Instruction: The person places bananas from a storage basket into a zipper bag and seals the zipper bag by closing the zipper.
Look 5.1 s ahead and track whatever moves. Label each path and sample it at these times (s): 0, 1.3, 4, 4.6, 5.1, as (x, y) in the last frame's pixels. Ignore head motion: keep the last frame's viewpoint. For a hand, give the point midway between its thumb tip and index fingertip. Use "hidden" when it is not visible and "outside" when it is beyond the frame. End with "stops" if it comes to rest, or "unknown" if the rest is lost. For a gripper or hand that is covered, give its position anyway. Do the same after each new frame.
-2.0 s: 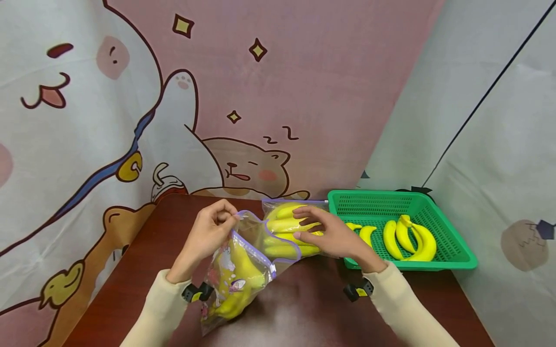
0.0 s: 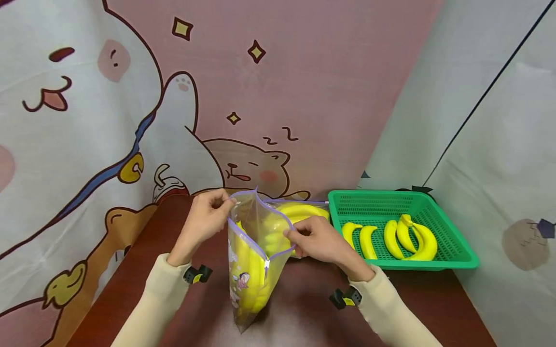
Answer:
right hand: (295, 244) (331, 212) (429, 237) unknown

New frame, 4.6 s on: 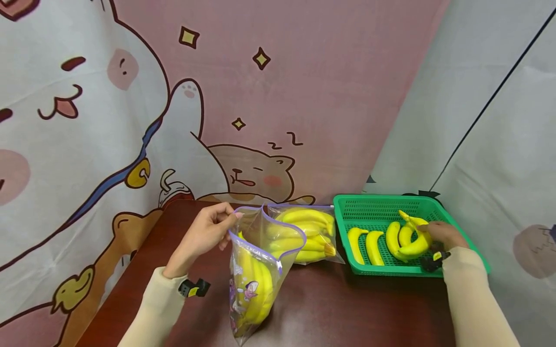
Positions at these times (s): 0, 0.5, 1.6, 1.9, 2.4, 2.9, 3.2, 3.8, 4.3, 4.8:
clear zipper bag with purple trim: (259, 270) (257, 271) (258, 271) (258, 272) (256, 272) (254, 275) (250, 277) (247, 279) stops
yellow banana bunch: hidden hidden (366, 214) (353, 211) (320, 209) (296, 224) (286, 239) (282, 259) (266, 272) (251, 277)

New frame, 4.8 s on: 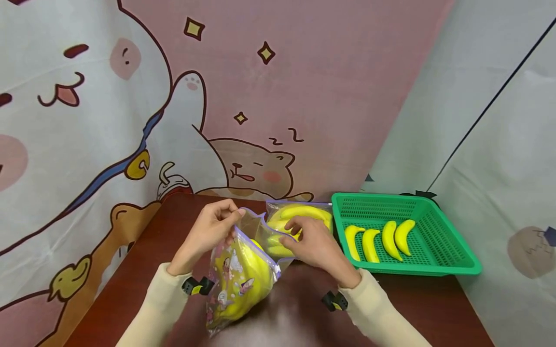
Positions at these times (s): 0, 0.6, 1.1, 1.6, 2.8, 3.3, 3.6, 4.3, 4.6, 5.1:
clear zipper bag with purple trim: (244, 271) (256, 266) (267, 265) stops
yellow banana bunch: (254, 270) (260, 266) (268, 268) stops
single yellow banana: (401, 235) (401, 235) (401, 235) (401, 235) (401, 235) (401, 235) (401, 235) (401, 235) (398, 233) (396, 221)
left hand: (247, 218) (247, 215) (246, 231) (243, 222) (240, 225) stops
right hand: (288, 239) (291, 244) (297, 239) (305, 244) (381, 192) (408, 203) (415, 217) (410, 233) (408, 235) (409, 220)

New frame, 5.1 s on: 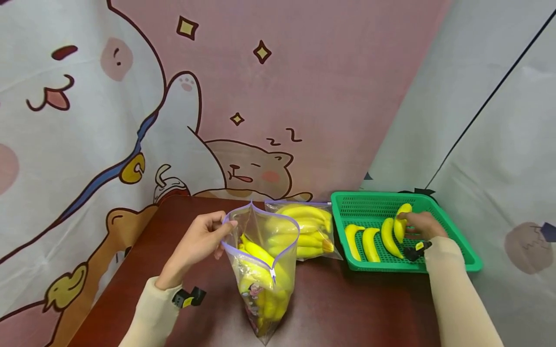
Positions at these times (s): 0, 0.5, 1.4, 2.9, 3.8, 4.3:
single yellow banana: (400, 224) (389, 216) (353, 204) (258, 231) (259, 253) hidden
right hand: (409, 218) (400, 205) (362, 201) (262, 223) (271, 232) (318, 196)

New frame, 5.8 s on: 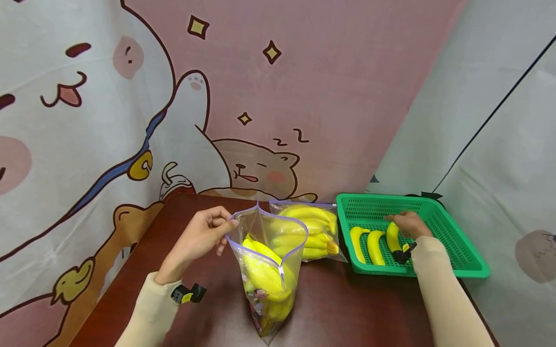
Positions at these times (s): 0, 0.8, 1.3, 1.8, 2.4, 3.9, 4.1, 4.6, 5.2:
single yellow banana: (393, 237) (393, 237) (392, 237) (391, 228) (378, 211) (276, 205) (272, 216) (275, 229) (273, 244)
right hand: (400, 215) (400, 239) (398, 240) (395, 226) (383, 207) (287, 211) (283, 222) (287, 232) (296, 223)

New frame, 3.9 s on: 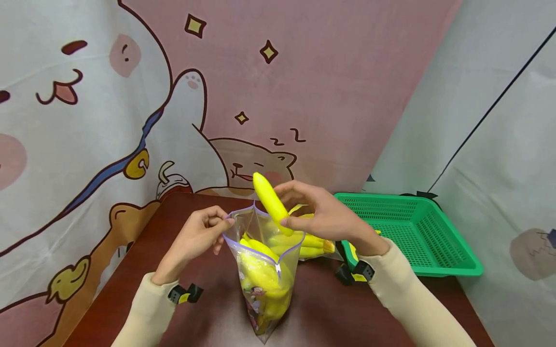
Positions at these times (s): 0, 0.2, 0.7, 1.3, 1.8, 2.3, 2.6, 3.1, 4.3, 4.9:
single yellow banana: (272, 202) (268, 213) (271, 227) (269, 243) (264, 249) (271, 247) (275, 246) (267, 242) stops
left hand: (237, 225) (237, 225) (238, 226) (240, 227) (243, 226) (249, 230) (247, 230) (246, 203) (245, 215) (245, 215)
right hand: (283, 209) (279, 221) (284, 231) (292, 221) (294, 235) (292, 243) (307, 271) (300, 252) (347, 202) (378, 209)

